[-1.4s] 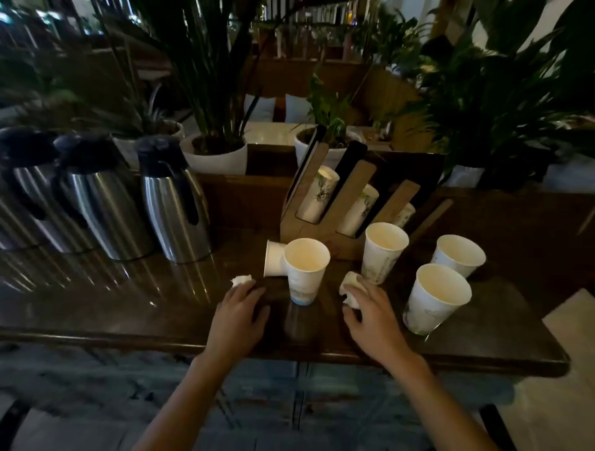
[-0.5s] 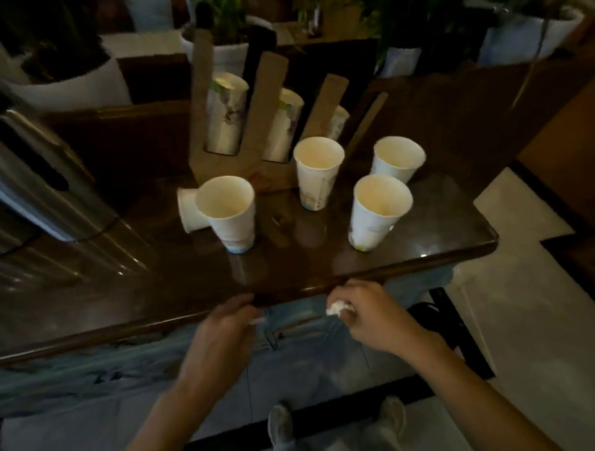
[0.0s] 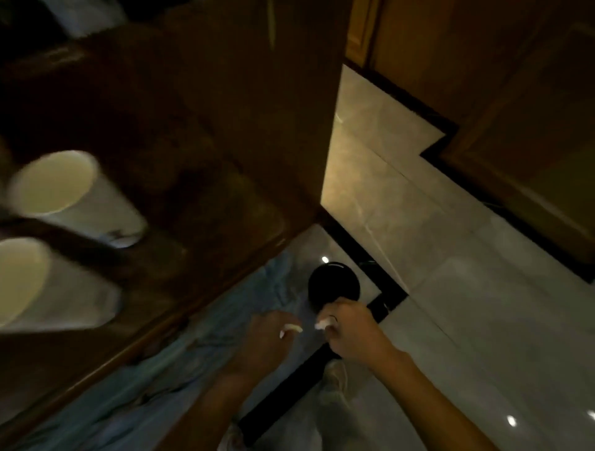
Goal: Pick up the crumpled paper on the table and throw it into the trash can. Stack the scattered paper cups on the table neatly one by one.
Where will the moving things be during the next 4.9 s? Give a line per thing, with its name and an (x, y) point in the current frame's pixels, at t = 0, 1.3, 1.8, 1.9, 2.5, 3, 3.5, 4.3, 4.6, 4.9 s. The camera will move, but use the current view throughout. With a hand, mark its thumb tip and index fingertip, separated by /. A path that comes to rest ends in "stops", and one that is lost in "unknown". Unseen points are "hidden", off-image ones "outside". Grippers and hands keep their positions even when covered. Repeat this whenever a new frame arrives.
small crumpled white paper: (290, 329) (322, 297) (322, 297) (322, 297) (322, 297) hidden hidden hidden hidden hidden
crumpled white paper: (325, 324) (325, 298) (325, 298) (325, 298) (325, 298) hidden hidden hidden hidden hidden
left hand: (291, 328)/(297, 326) (324, 293)/(320, 293) (306, 356)/(302, 352) (291, 379)/(289, 378) outside outside outside outside outside outside
right hand: (331, 330)/(319, 326) (337, 300)/(343, 298) (348, 360)/(354, 364) (347, 378)/(351, 374) (255, 440)/(265, 436) outside outside outside outside outside

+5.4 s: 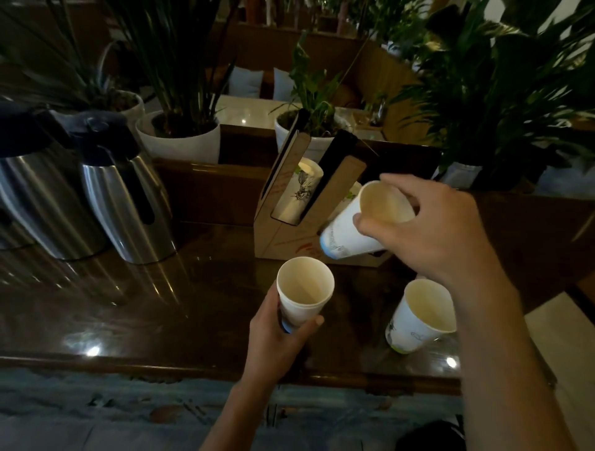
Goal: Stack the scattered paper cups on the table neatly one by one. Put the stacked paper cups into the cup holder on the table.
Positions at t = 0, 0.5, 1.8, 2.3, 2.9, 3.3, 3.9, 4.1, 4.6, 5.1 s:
paper cup with blue base: (301, 305) (300, 316) (335, 326) (353, 316) (349, 317) (342, 315) (331, 271) (327, 263) (380, 225) (383, 181)
paper cup with blue base: (366, 221) (303, 280) hidden hidden hidden hidden hidden hidden hidden hidden
paper cup with green base: (421, 315) (421, 315) (345, 282) (361, 282) (351, 296) hidden hidden hidden hidden hidden
white printed paper cup: (447, 270) (447, 270) (447, 270) (437, 277) (382, 260) (356, 278) hidden hidden hidden hidden
left hand: (320, 319)/(291, 274) (329, 320)/(301, 280) (369, 328)/(347, 284) (372, 327)/(348, 277) (372, 325)/(343, 274) (372, 323)/(349, 275) (359, 297)/(343, 278) (359, 288)/(337, 263) (363, 270)/(345, 208) (351, 219)/(328, 155)
right hand: (356, 214)/(378, 173) (284, 287)/(301, 253) (322, 284)/(336, 253) (415, 266)/(443, 234) (355, 254)/(369, 208) (334, 307)/(351, 251) (374, 270)/(370, 260) (364, 275)/(363, 263) (370, 239)/(379, 205) (404, 165)/(408, 159)

